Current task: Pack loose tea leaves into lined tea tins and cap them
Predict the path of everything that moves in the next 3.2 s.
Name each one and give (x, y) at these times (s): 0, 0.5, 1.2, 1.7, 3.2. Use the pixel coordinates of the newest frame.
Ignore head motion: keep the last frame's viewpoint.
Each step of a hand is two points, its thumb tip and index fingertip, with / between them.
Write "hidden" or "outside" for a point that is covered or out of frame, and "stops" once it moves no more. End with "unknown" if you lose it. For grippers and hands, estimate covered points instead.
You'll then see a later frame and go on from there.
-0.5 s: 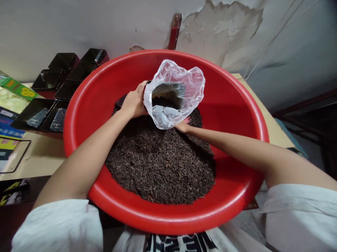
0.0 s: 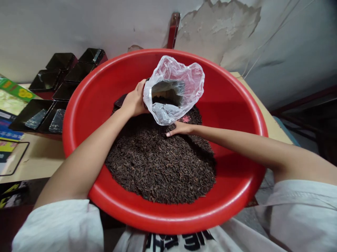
tea tin with clear plastic liner: (166, 95) (165, 95) (163, 99) (162, 99) (168, 102)
right hand: (166, 137)/(162, 127) (158, 137)/(156, 130) (193, 131)/(173, 118) (166, 109)/(164, 96) (152, 155)/(145, 133)

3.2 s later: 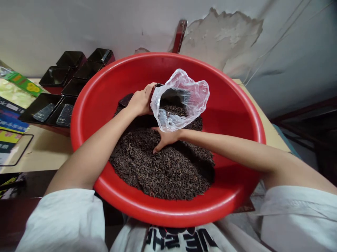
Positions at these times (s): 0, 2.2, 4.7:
right hand: (154, 153)/(147, 132) (185, 137)/(186, 144) (171, 82)/(171, 85)

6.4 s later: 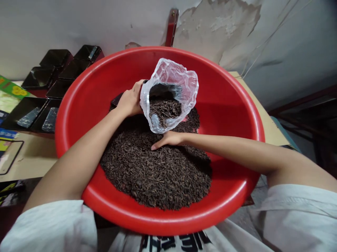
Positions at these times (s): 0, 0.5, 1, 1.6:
right hand: (150, 150)/(147, 138) (157, 165)/(146, 137) (162, 147)/(160, 122) (156, 95)/(155, 76)

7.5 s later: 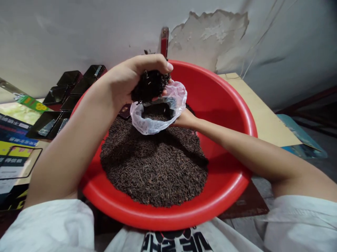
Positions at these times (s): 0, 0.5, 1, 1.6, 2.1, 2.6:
tea tin with clear plastic liner: (158, 111) hidden hidden (158, 109) (156, 113) (159, 125)
left hand: (167, 67)/(165, 78) (173, 106)/(172, 88) (169, 167)/(173, 157) (147, 162)/(148, 143) (161, 180)/(165, 156) (156, 132)/(161, 110)

